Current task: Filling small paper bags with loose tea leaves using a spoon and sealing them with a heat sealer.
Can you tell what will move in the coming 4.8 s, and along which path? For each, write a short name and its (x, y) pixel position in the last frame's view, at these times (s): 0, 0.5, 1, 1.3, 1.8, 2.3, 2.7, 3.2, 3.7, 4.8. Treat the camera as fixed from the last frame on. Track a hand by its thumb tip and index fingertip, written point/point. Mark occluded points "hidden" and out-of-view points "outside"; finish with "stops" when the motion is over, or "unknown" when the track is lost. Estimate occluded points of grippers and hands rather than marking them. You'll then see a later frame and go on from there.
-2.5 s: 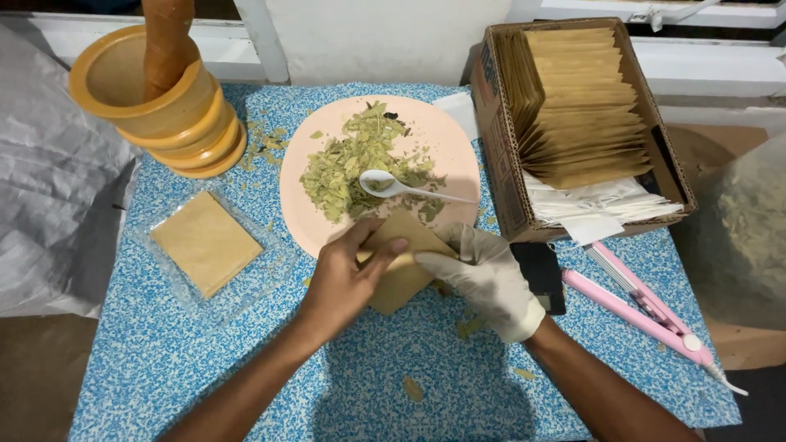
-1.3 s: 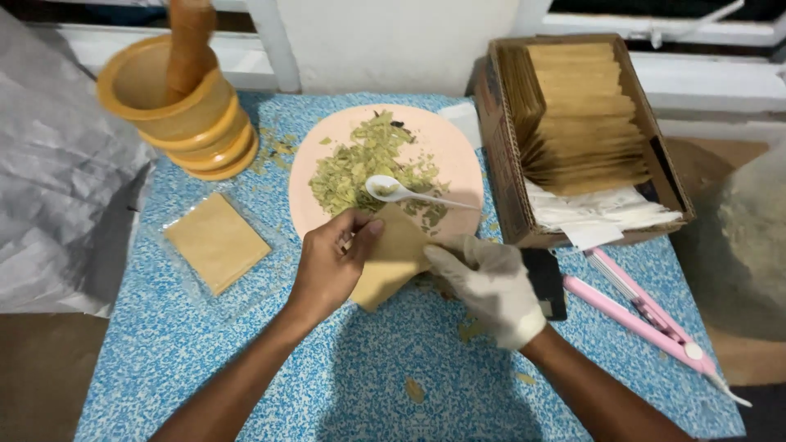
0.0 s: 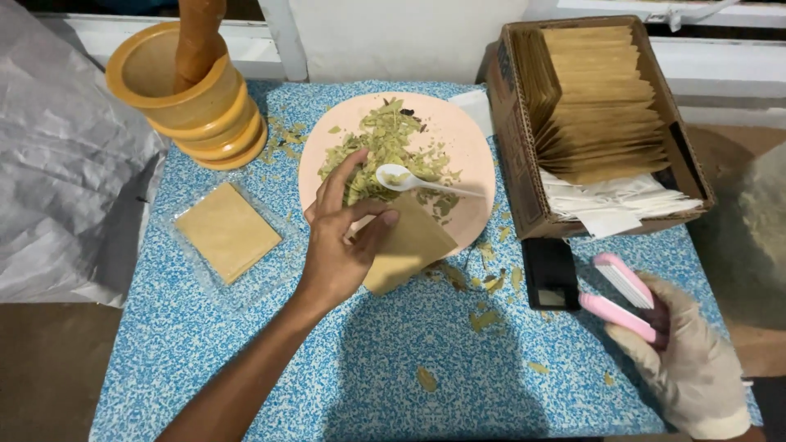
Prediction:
brown paper pouch: (404, 246) (403, 243) (406, 244) (415, 254) (420, 257) (422, 258) (423, 258) (423, 258) (426, 255) (441, 240)
pink heat sealer: (629, 307) (488, 245) (464, 229) (457, 235) (456, 239) (458, 238) (458, 238) (460, 238) (467, 240) (491, 228)
left hand: (394, 216)/(400, 221) (396, 216)/(401, 217) (397, 216)/(400, 215) (412, 232)/(415, 226) (416, 233)/(423, 223) (415, 235)/(423, 229) (417, 235)/(427, 228) (420, 235)/(427, 228) (423, 236)/(428, 234) (418, 234)/(408, 238)
right hand: (614, 331)/(639, 273) (489, 276)/(500, 226) (453, 254)/(468, 205) (451, 264)/(472, 217) (452, 265)/(465, 229) (454, 261)/(460, 227) (455, 260)/(460, 229) (456, 261)/(463, 233) (459, 257)/(462, 241) (477, 242)/(486, 243)

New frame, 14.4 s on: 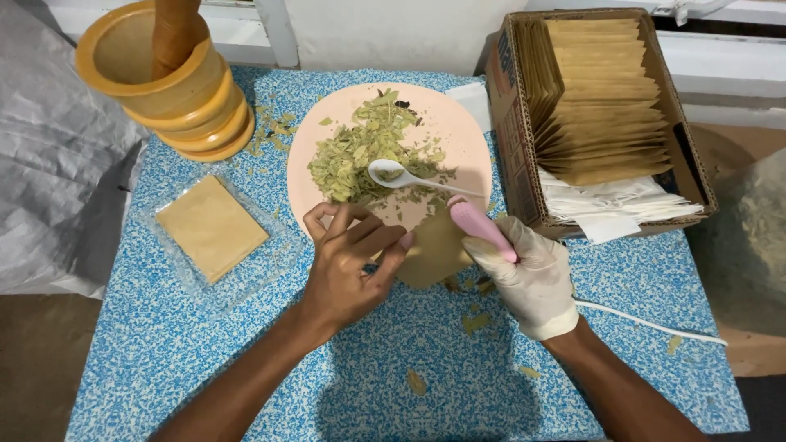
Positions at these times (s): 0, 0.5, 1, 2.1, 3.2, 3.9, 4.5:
brown paper pouch: (432, 248) (433, 248) (433, 248) (432, 247) (419, 270) (409, 242) (404, 239)
pink heat sealer: (483, 230) (484, 229) (484, 229) (483, 229) (462, 250) (512, 231) (644, 274)
left hand: (408, 240)/(402, 245) (408, 239)/(402, 244) (409, 238)/(404, 244) (410, 238)/(404, 241) (434, 259)/(430, 261) (405, 229)/(401, 226) (388, 225)/(394, 221)
right hand: (466, 236)/(478, 238) (464, 238)/(476, 238) (465, 237)/(477, 238) (464, 239)/(477, 239) (446, 259)/(458, 253) (487, 238)/(509, 207) (611, 288)/(654, 229)

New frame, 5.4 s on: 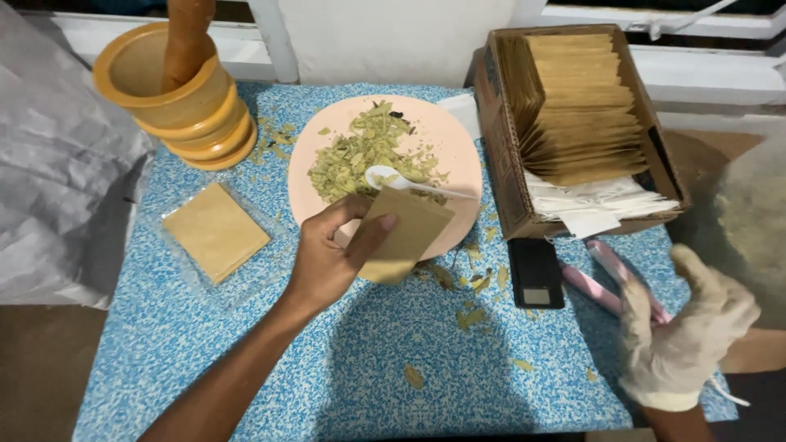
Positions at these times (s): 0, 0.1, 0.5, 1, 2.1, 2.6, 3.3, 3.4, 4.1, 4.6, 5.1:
brown paper pouch: (400, 235) (410, 234) (548, 169) (612, 136) (641, 142) (611, 152) (569, 165) (570, 168) hidden hidden hidden
left hand: (387, 222)/(393, 217) (399, 222)/(405, 216) (548, 183)/(524, 188) (579, 130)/(576, 123) (567, 153)/(567, 116) (571, 149)/(562, 101) (570, 148)/(578, 97) (571, 150)/(580, 96) (583, 182)/(571, 118) (583, 175)/(604, 125) (572, 186)/(598, 137)
right hand: (616, 288)/(672, 238) (567, 265)/(629, 210) (545, 198)/(520, 126) (643, 167)/(653, 63) (706, 141)/(715, 124) (636, 150)/(639, 141) (603, 158)/(606, 160) (595, 164)/(601, 164) (590, 171)/(601, 171) (601, 179)/(603, 162) (603, 177)/(603, 169)

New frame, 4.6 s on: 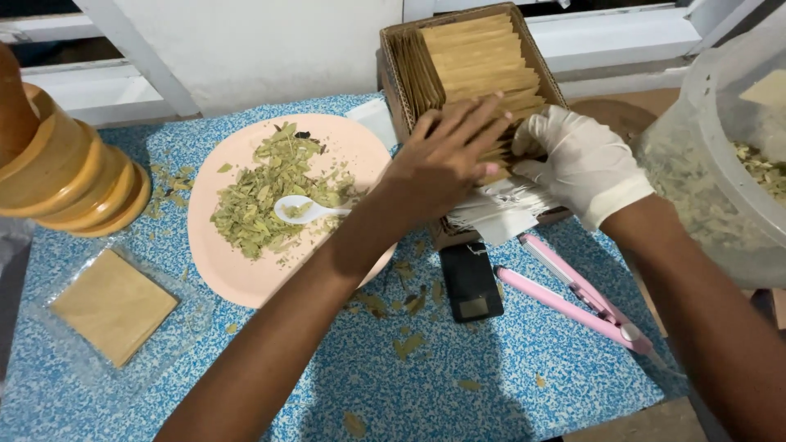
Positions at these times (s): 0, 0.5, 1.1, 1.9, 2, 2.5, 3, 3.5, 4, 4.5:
white tea bag: hidden hidden hidden (504, 183) (505, 181) (544, 128) (381, 217) (341, 275) (344, 279) (345, 283)
left hand: (497, 172)/(506, 118) (492, 183)/(509, 129) (487, 174)/(508, 121) (485, 152)/(507, 113) (484, 151)/(508, 112) (500, 177)/(507, 107) (361, 215)/(366, 221) (327, 285)/(329, 269) (327, 281)/(329, 282) (336, 284)/(334, 287)
right hand: (520, 171)/(519, 152) (522, 168)/(520, 160) (532, 182)/(532, 179) (512, 194)/(512, 193) (517, 192)/(520, 193) (570, 118)/(564, 144) (409, 209)/(390, 201) (353, 258)/(359, 259) (344, 282)/(356, 274) (344, 274)/(358, 277)

